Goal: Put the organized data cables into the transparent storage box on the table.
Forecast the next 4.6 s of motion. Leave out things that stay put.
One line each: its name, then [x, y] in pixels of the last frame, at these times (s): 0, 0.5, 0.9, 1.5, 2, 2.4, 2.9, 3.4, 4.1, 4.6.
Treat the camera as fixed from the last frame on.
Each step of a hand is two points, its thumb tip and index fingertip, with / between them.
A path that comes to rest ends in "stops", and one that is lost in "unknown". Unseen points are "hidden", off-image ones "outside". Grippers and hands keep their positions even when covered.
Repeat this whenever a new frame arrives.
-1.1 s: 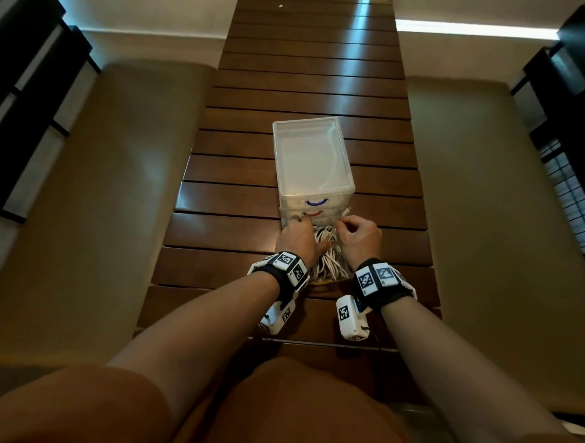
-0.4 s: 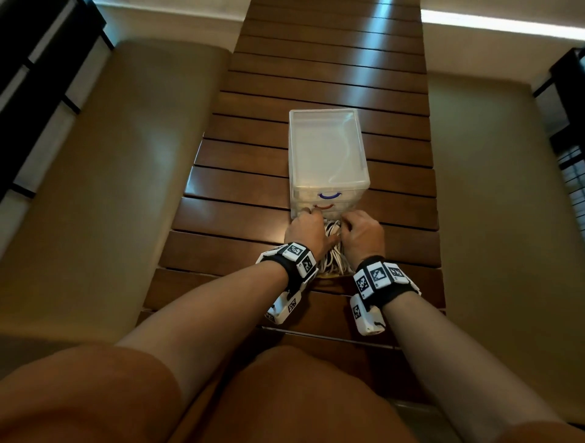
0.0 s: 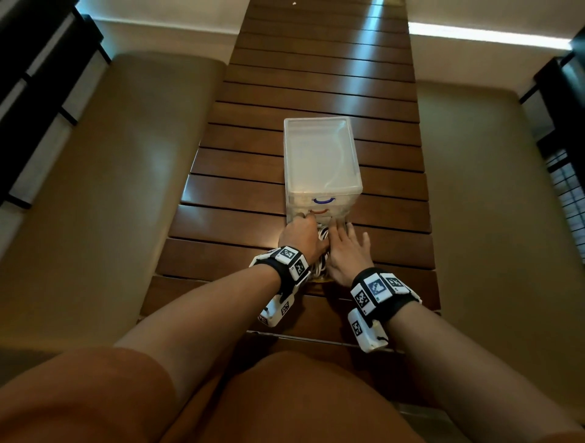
clear drawer with yellow handle: [322, 255] [324, 255] [321, 254] [317, 254] [315, 253] [318, 244] [324, 243] [323, 241] stops
bundle of black and white data cables: [323, 249] [327, 249] [322, 244] [317, 242] [309, 247] [311, 239] [315, 233] [312, 231] [307, 229] [309, 227]
left hand: [330, 234]/[313, 223] [331, 239]/[311, 219] [329, 230]/[315, 227] [325, 242]/[313, 232] [321, 201]/[328, 157] [311, 195]/[325, 157] stops
right hand: [329, 261]/[333, 219] [339, 250]/[334, 231] [320, 248]/[327, 228] [308, 258]/[328, 224] [289, 280]/[318, 228] [296, 263]/[317, 214] [302, 264]/[313, 224] [293, 265]/[306, 214] [294, 265]/[300, 210] [297, 266]/[297, 211]

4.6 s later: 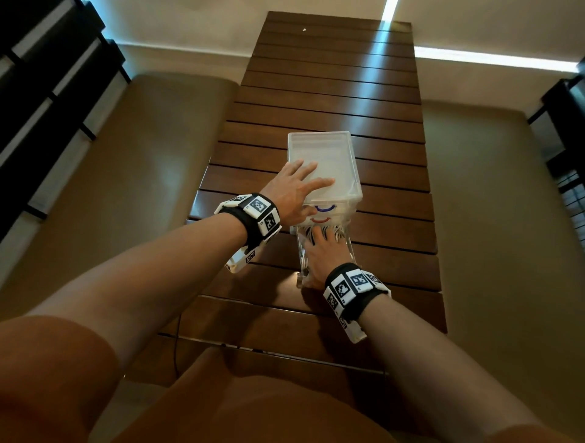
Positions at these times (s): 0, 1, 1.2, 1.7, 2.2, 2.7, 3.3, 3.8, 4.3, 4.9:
clear drawer with yellow handle: [324, 258] [322, 251] [321, 247] [321, 244] [318, 244] [316, 238] [311, 234] [314, 228] [314, 219] [318, 213]
bundle of black and white data cables: [314, 245] [314, 246] [313, 242] [313, 239] [318, 237] [316, 235] [307, 230] [313, 227] hidden hidden
left hand: [315, 212]/[330, 177] [316, 212]/[331, 177] [315, 210]/[330, 176] [315, 211]/[331, 177] [314, 237]/[298, 205] [311, 228]/[299, 202] [300, 246]/[292, 202] [300, 237]/[292, 200] [302, 225]/[297, 197] [302, 203]/[296, 177]
right hand: [300, 284]/[301, 229] [314, 274]/[313, 242] [315, 265]/[313, 239] [327, 257]/[320, 238] [327, 236]/[334, 216] [324, 228]/[335, 212] [324, 225]/[335, 212] [322, 240]/[334, 218] [321, 229]/[334, 214] [330, 205]/[346, 186]

